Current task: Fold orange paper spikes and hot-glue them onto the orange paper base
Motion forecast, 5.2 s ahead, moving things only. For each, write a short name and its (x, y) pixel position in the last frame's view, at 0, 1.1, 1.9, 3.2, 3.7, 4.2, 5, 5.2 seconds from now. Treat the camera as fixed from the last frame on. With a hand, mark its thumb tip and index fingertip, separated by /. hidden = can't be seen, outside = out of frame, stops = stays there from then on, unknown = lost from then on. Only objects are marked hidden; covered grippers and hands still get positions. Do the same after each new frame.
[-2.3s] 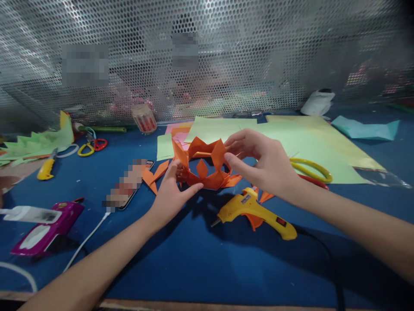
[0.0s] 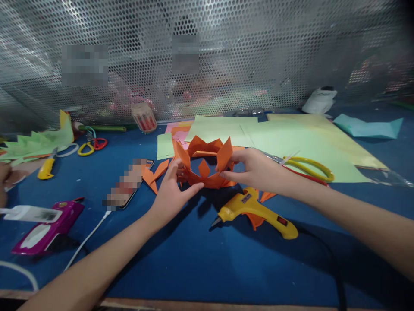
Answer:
orange paper crown base: (204, 163) (204, 163) (204, 163) (191, 177) (188, 162) (198, 171) (199, 173) (199, 175)
folded orange paper spike: (224, 156) (224, 158) (224, 157) (221, 172) (229, 217) (222, 223) (222, 208) (211, 186)
left hand: (201, 182)/(189, 164) (202, 182)/(189, 165) (201, 183)/(191, 165) (192, 183)/(157, 154) unknown
right hand: (222, 173)/(219, 175) (223, 174)/(220, 176) (222, 175)/(220, 177) (216, 184)/(213, 183) (221, 185)/(219, 195) (223, 192)/(224, 208) (217, 189)/(214, 197) (212, 192)/(214, 189)

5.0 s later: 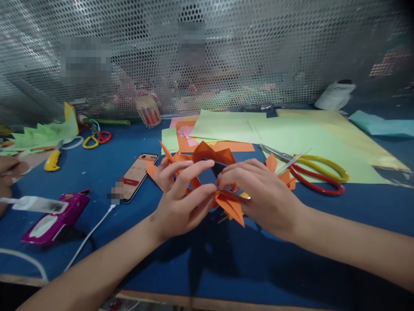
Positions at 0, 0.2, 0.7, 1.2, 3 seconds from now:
orange paper crown base: (207, 168) (207, 170) (207, 171) (208, 170) (203, 149)
folded orange paper spike: (231, 206) (219, 182) (222, 175) (222, 185) (230, 167)
left hand: (208, 194)/(216, 192) (208, 189)/(212, 188) (212, 189)/(211, 188) (209, 191)/(214, 192) (210, 186)/(208, 176)
right hand: (226, 185)/(223, 194) (220, 189)/(223, 186) (222, 191)/(222, 177) (221, 191)/(222, 185) (243, 167)/(239, 174)

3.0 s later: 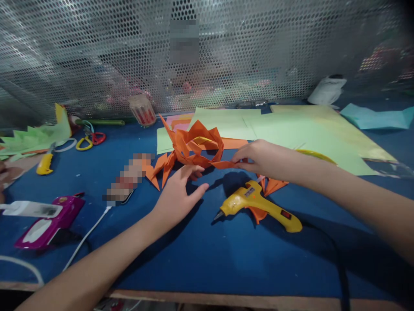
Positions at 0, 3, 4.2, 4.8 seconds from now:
folded orange paper spike: (225, 164) (206, 192) stops
yellow hot glue gun: (252, 200) (269, 184) (267, 187) (272, 187)
left hand: (205, 184)/(203, 174) (216, 197)/(211, 172) (217, 198)/(215, 182) (216, 198)/(214, 182)
right hand: (238, 164)/(233, 171) (255, 204)/(269, 200) (259, 202)/(282, 212) (262, 202)/(280, 212)

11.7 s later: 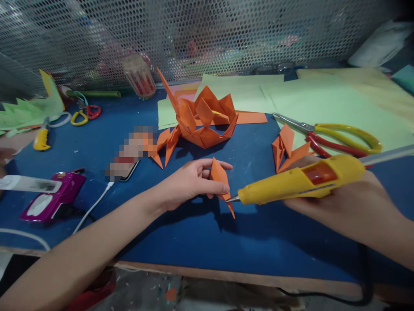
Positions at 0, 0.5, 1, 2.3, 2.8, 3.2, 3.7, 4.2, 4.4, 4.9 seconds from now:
folded orange paper spike: (221, 183) (224, 184) (225, 172) (238, 83) (223, 108) (224, 111) (223, 114) (223, 115) stops
yellow hot glue gun: hidden (339, 137) (300, 155) (309, 160) stops
left hand: (232, 190)/(233, 170) (237, 194)/(231, 169) (237, 180)/(226, 171) (208, 119)/(188, 81) (209, 99)/(203, 109) (207, 106)/(214, 58) (246, 183)/(234, 180) (231, 175)/(227, 164) stops

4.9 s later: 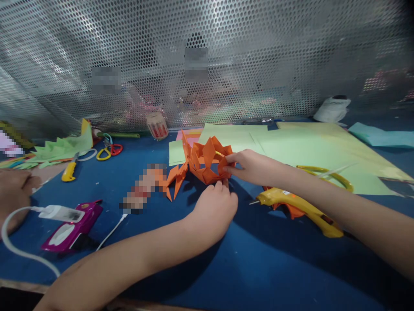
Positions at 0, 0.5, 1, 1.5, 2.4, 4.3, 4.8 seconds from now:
orange paper crown base: (210, 162) (210, 162) (211, 162) (211, 161) (211, 161) (217, 158) (215, 158)
folded orange paper spike: (223, 162) (222, 164) (221, 166) (222, 167) (222, 164) (238, 164) (236, 163)
left hand: (232, 210)/(228, 199) (232, 211)/(227, 199) (234, 212)/(226, 198) (236, 214)/(228, 197) (235, 214)/(228, 191) (233, 196)/(230, 190) (231, 196)/(227, 186)
right hand: (226, 170)/(228, 175) (225, 170)/(229, 177) (225, 171)/(224, 177) (226, 176)/(223, 179) (221, 174)/(220, 172) (236, 176)/(234, 176) (233, 176)/(231, 176)

